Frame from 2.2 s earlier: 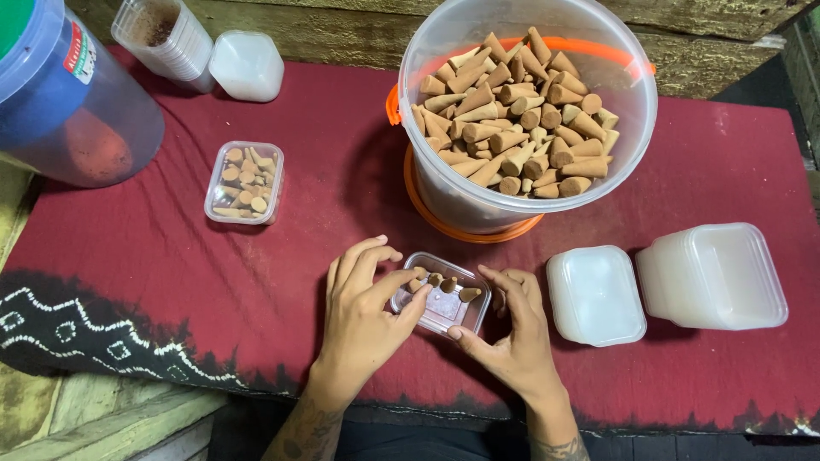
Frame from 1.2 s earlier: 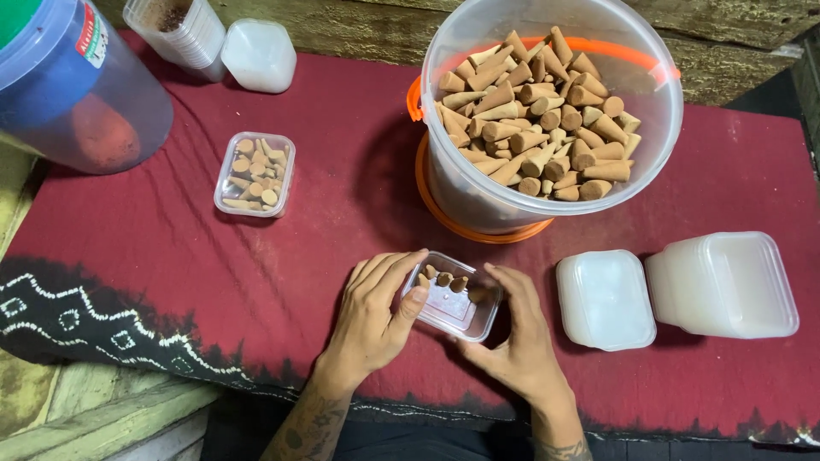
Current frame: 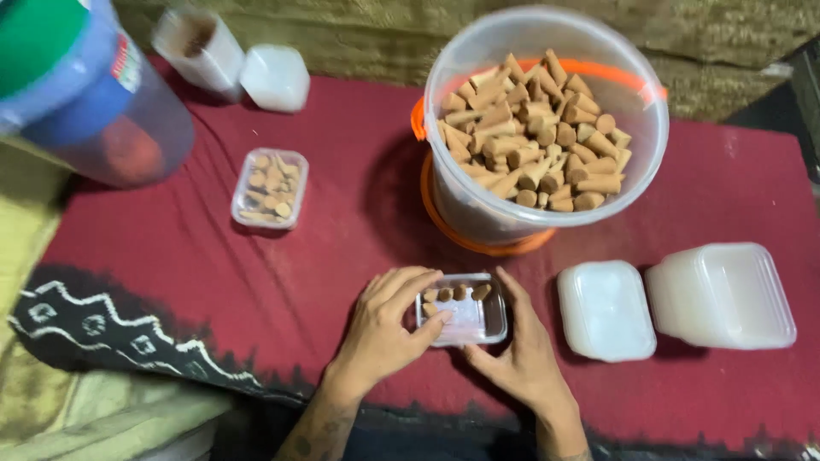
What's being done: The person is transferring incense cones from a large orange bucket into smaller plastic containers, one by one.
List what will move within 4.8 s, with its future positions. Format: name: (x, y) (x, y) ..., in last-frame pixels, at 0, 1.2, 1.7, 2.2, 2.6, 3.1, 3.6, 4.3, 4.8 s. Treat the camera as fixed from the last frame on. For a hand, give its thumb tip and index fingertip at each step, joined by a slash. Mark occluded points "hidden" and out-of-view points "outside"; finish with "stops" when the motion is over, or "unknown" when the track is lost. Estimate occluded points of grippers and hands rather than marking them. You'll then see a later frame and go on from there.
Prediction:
large clear bucket of incense cones with orange handle: (536, 133) (534, 176) (538, 186) (538, 179) (530, 146) (536, 132) stops
brown incense cone: hidden hidden hidden hidden (585, 280) (483, 318) (475, 304) (479, 315) hidden
left hand: (445, 315)/(439, 274) (494, 300)/(472, 279) (499, 315)/(481, 292) (488, 303)/(480, 281) (489, 269)/(493, 219) (481, 256)/(475, 217) (471, 316)/(479, 296) (425, 368)/(475, 260) (427, 357)/(480, 268)
right hand: (465, 344)/(499, 271) (604, 221)/(616, 208) (589, 135)/(613, 168) (598, 136)/(604, 129) (598, 304)/(602, 300) (500, 333)/(495, 327) (496, 322)/(494, 311) (494, 324)/(497, 325) (453, 309)/(472, 318)

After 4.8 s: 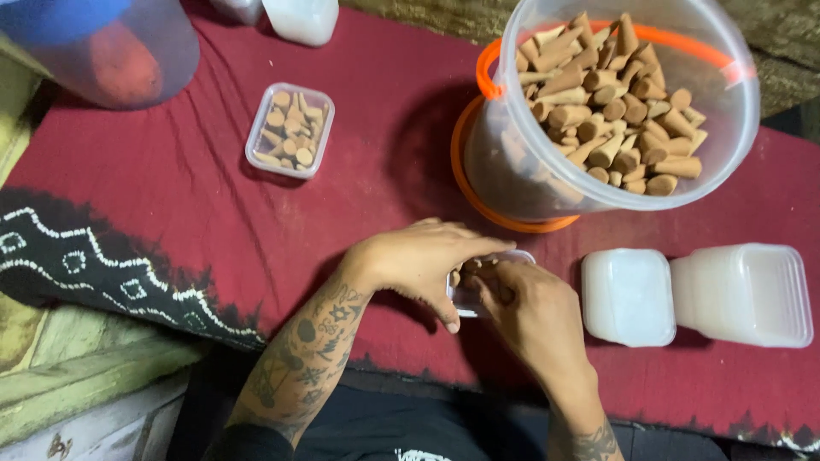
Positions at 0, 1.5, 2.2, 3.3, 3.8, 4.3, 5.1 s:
small clear rectangular container with a few cones: (484, 280) (486, 277) (482, 282) (485, 286) (497, 302) stops
large clear bucket of incense cones with orange handle: (612, 102) (612, 102) (612, 102) (612, 102) (612, 102) (612, 102) (611, 146)
brown incense cone: hidden (513, 294) (513, 294) (496, 308) (503, 313) stops
left hand: (451, 331)/(515, 245) (460, 293)/(458, 236) (479, 340)/(458, 231) (481, 342)/(458, 232) (316, 432)/(423, 335) (451, 280)/(437, 203) (543, 270)/(546, 249)
right hand: (482, 285)/(501, 296) (531, 282)/(533, 290) (519, 289)/(518, 276) (503, 300)/(509, 289) (547, 306)/(540, 289) (545, 301)/(531, 286) (672, 246)/(694, 232)

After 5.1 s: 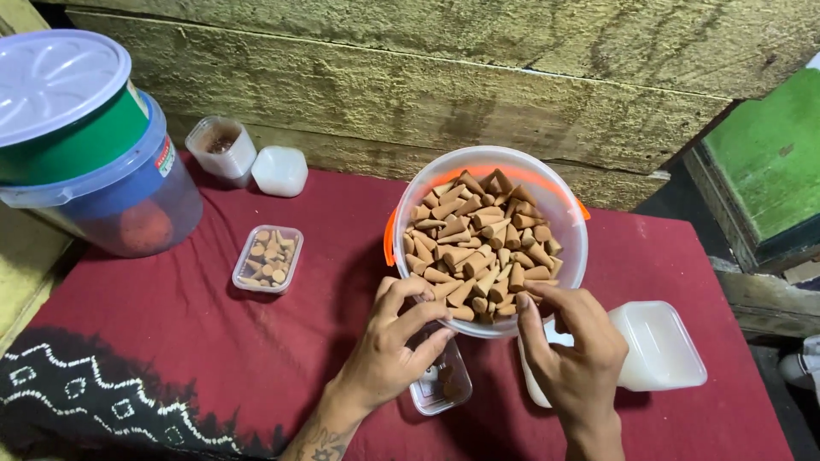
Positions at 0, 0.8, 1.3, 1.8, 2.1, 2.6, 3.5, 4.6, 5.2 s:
large clear bucket of incense cones with orange handle: (489, 241) (496, 273) (496, 274) (475, 217) stops
slender pale incense cone: hidden hidden hidden (542, 364) (472, 359) (461, 366) (435, 352) (431, 358) (430, 363)
left hand: (450, 331)/(445, 314) (452, 362)/(444, 367) (456, 365)/(452, 369) (466, 299)/(460, 278) (464, 297)/(462, 258) (445, 372)/(441, 359) (435, 370)/(429, 380) (431, 352)/(437, 349) (433, 362)/(440, 349)
right hand: (521, 299)/(529, 287) (491, 272)/(518, 255) (496, 257)/(522, 258) (554, 381)/(552, 362) (490, 368)/(486, 361) (480, 372)/(462, 369) (481, 368)/(465, 363) (474, 367)/(461, 364) (471, 366)/(460, 364)

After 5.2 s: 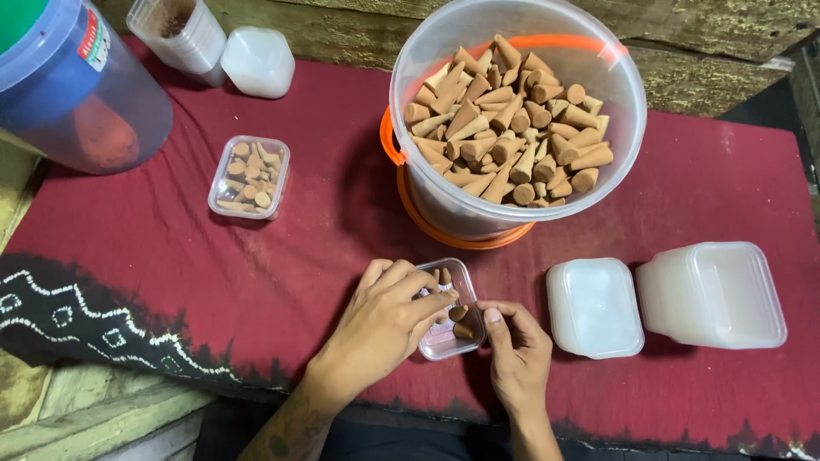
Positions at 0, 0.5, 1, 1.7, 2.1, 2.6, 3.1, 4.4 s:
small clear rectangular container with a few cones: (448, 309) (450, 307) (445, 307) (445, 335) (445, 335) (445, 335) (445, 335) (435, 313)
large clear bucket of incense cones with orange handle: (510, 120) (510, 120) (510, 120) (519, 152) (518, 166) (525, 169) (530, 171) (523, 125)
small tan incense cone: hidden hidden hidden hidden hidden hidden (537, 159) (445, 339)
left hand: (447, 310)/(456, 296) (444, 316)/(453, 313) (459, 284)/(442, 230) (482, 280)/(475, 260) (472, 301)/(469, 280) (471, 302)/(469, 282) (474, 301)/(469, 282) (429, 344)/(435, 335)
right hand: (492, 312)/(479, 307) (493, 311)/(482, 305) (493, 309)/(481, 303) (542, 335)/(532, 317) (547, 193)/(564, 165) (542, 142)/(550, 151) (557, 157)/(561, 157) (452, 344)/(458, 340)

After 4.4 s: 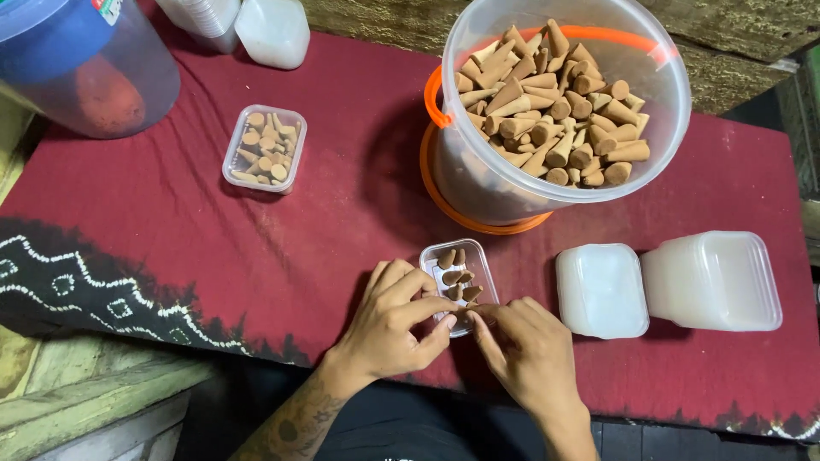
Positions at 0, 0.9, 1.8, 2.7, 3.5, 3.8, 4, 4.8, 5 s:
small clear rectangular container with a few cones: (459, 286) (464, 284) (463, 284) (468, 300) stops
large clear bucket of incense cones with orange handle: (555, 105) (555, 105) (555, 105) (555, 105) (558, 124) (557, 143) (549, 142) (537, 144) (534, 144)
left hand: (451, 316)/(455, 308) (474, 311)/(478, 319) (467, 344)/(463, 235) (457, 360)/(469, 246) (545, 234)/(548, 226) (533, 265)/(531, 259) (538, 265)/(533, 259) (547, 93)/(539, 84) (527, 84)/(521, 85)
right hand: (470, 318)/(475, 314) (526, 291)/(518, 284) (509, 296)/(502, 285) (503, 296)/(505, 272) (544, 295)/(542, 277) (775, 183)/(798, 126) (724, 74)/(727, 24) (671, 84)/(691, 18) (663, 78)/(683, 13)

